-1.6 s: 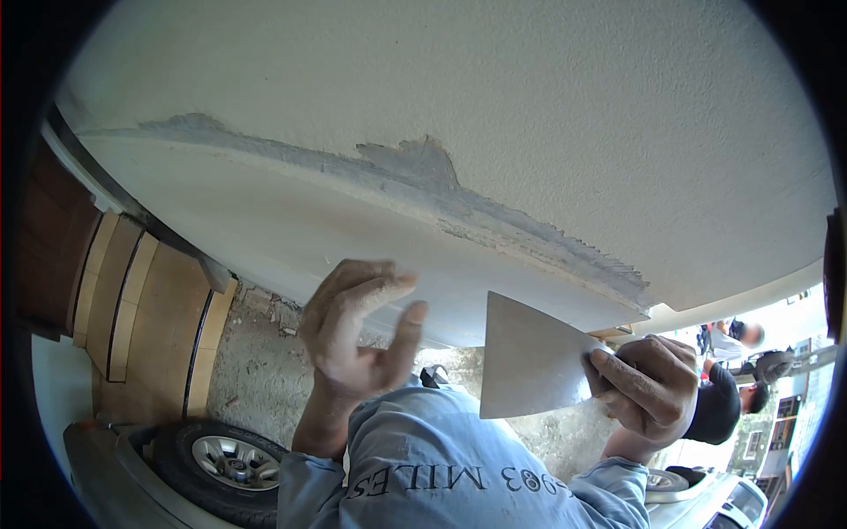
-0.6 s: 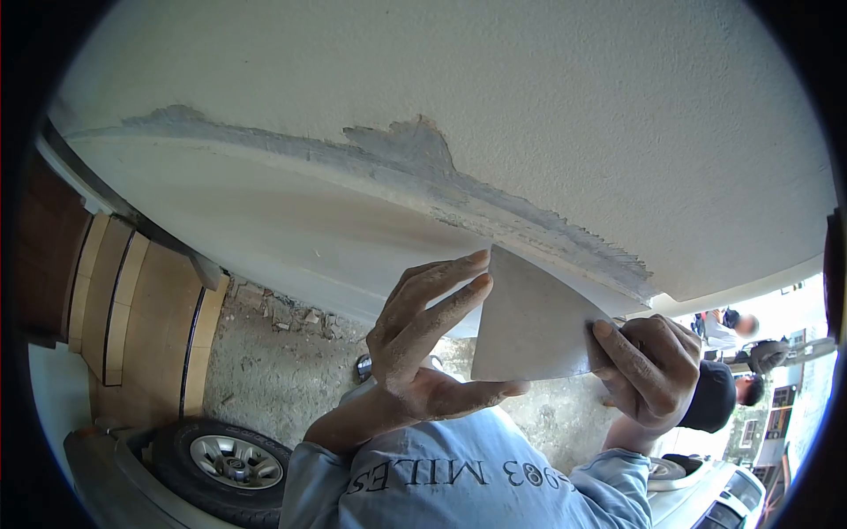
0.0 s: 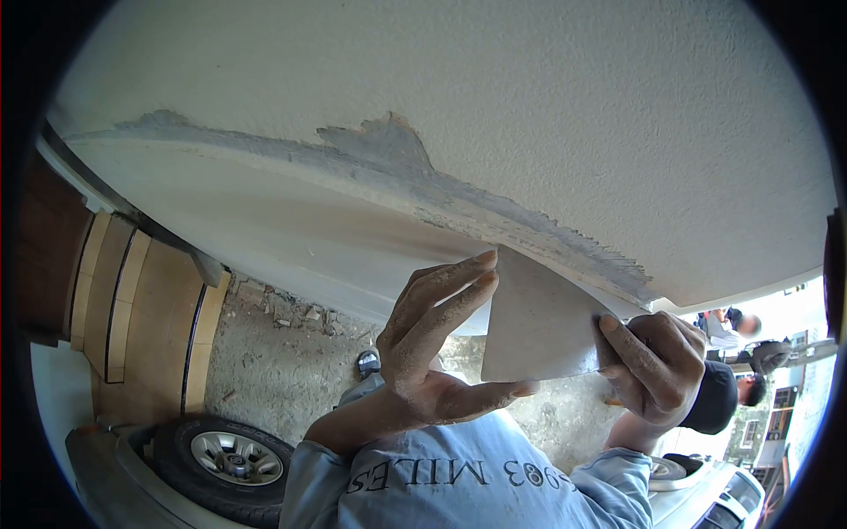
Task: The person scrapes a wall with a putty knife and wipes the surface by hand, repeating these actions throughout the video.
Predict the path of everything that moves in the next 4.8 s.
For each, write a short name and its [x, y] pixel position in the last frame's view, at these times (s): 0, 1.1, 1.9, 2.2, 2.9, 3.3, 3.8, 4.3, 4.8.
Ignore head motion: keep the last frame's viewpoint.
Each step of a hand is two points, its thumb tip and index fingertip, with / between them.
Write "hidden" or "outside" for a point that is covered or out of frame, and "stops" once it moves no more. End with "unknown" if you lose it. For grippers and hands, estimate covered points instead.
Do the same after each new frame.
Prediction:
left hand: [530, 396]/[488, 273] [522, 407]/[476, 287] [529, 389]/[483, 282] [532, 407]/[483, 290] stops

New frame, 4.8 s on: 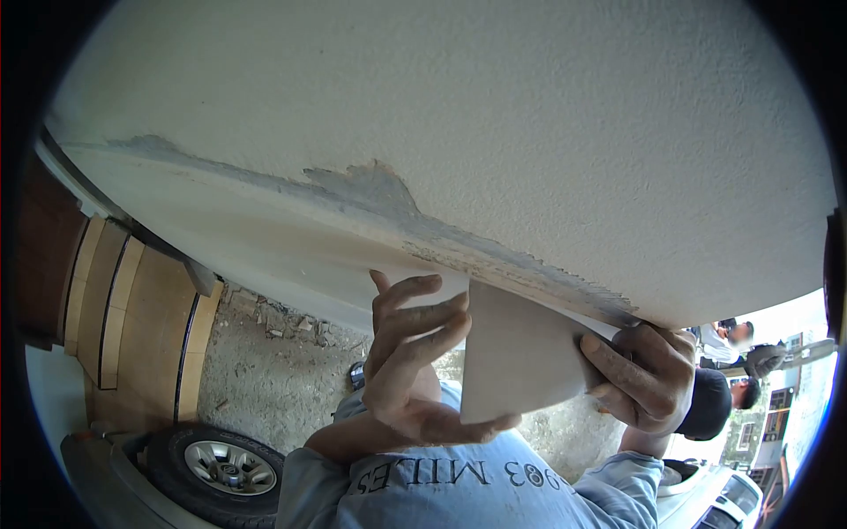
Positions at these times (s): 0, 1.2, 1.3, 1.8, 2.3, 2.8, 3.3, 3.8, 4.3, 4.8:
metal putty knife: [540, 354] [549, 353] [548, 353] [542, 349] [547, 351] [548, 358] [548, 362] [552, 359] stops
left hand: [512, 420]/[469, 325] [520, 414]/[476, 331] [522, 413]/[477, 329] [516, 410]/[475, 320] [518, 415]/[479, 325] [518, 420]/[478, 334] [520, 424]/[479, 335] [524, 422]/[485, 334] [528, 421]/[489, 342] [534, 422]/[490, 331]
right hand: [580, 409]/[591, 341] [575, 402]/[588, 346] [575, 403]/[588, 343] [570, 395]/[584, 341] [577, 398]/[592, 344] [573, 402]/[586, 346] [579, 406]/[594, 347] [583, 407]/[597, 344] [584, 405]/[596, 351] [594, 392]/[602, 347]

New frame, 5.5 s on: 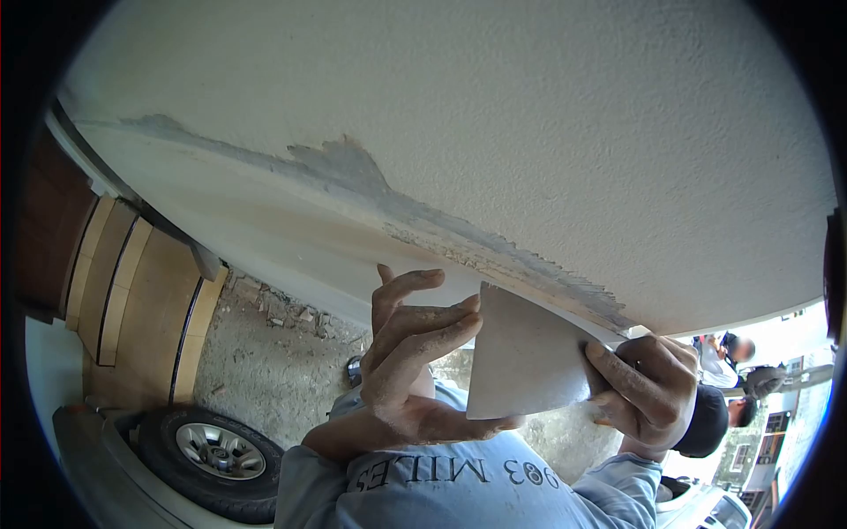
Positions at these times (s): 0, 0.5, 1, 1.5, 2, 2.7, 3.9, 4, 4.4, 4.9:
metal putty knife: [547, 358] [545, 350] [549, 355] [553, 347] [554, 348] [547, 347] [507, 377] [509, 377] [505, 378] [500, 380]
left hand: [517, 420]/[477, 329] [522, 409]/[477, 321] [518, 416]/[478, 327] [529, 404]/[483, 315] [529, 411]/[485, 312] [528, 413]/[482, 314] [495, 398]/[476, 361] [535, 406]/[537, 375] [547, 406]/[559, 378] [513, 347]/[520, 294]
right hand: [578, 408]/[591, 351] [581, 395]/[597, 339] [583, 395]/[597, 339] [588, 387]/[598, 335] [583, 398]/[595, 341] [576, 396]/[587, 338] [529, 400]/[528, 369] [526, 400]/[523, 370] [522, 400]/[514, 369] [514, 397]/[505, 369]

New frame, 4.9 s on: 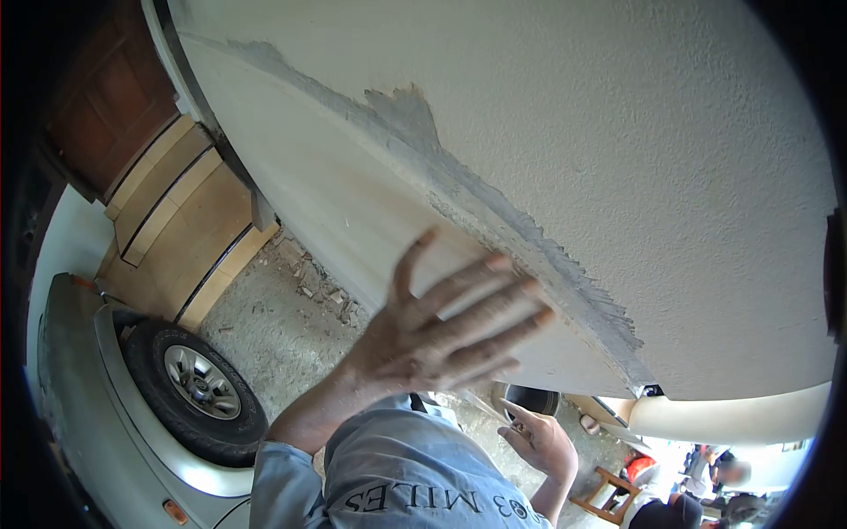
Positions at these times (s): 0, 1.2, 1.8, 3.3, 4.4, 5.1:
metal putty knife: [495, 413] [566, 397] [571, 388] [569, 387] [571, 385] [562, 384]
left hand: [519, 370]/[543, 311] [467, 430]/[480, 288] [512, 453]/[522, 299] [538, 452]/[529, 306] [526, 453]/[519, 307] [526, 453]/[511, 302]
right hand: [502, 435]/[504, 404] [570, 449]/[605, 400] [576, 456]/[612, 396] [583, 449]/[610, 391] [588, 449]/[616, 393] [581, 445]/[608, 391]

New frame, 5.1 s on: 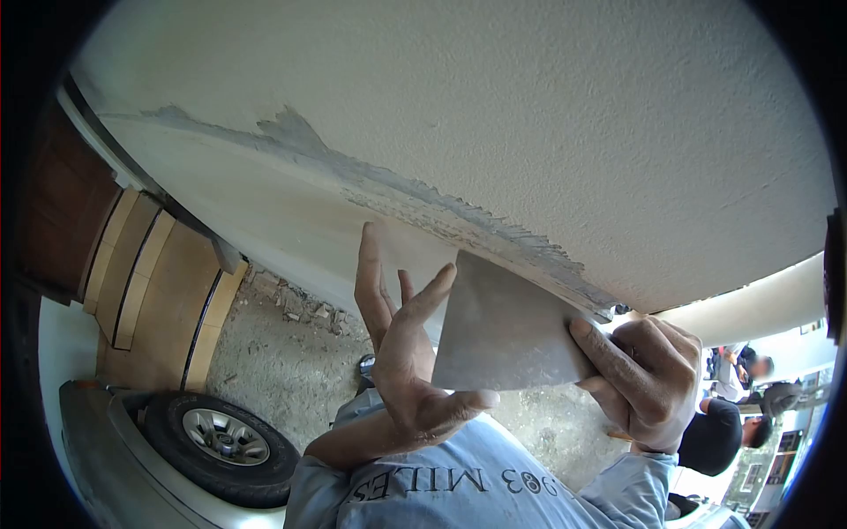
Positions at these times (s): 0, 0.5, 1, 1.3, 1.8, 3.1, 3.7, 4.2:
metal putty knife: [527, 333] [537, 339] [545, 336] [547, 331] [536, 317] [631, 362] [507, 374] [483, 368]
left hand: [498, 412]/[446, 269] [509, 413]/[459, 280] [515, 401]/[464, 277] [527, 396]/[473, 275] [507, 392]/[451, 263] [506, 318]/[499, 248] [413, 269]/[394, 213] [349, 232]/[315, 172]
right hand: [567, 388]/[574, 328] [575, 397]/[582, 338] [579, 389]/[587, 331] [582, 392]/[588, 327] [568, 381]/[578, 315] [638, 385]/[625, 340] [495, 428]/[501, 419] [456, 415]/[459, 417]

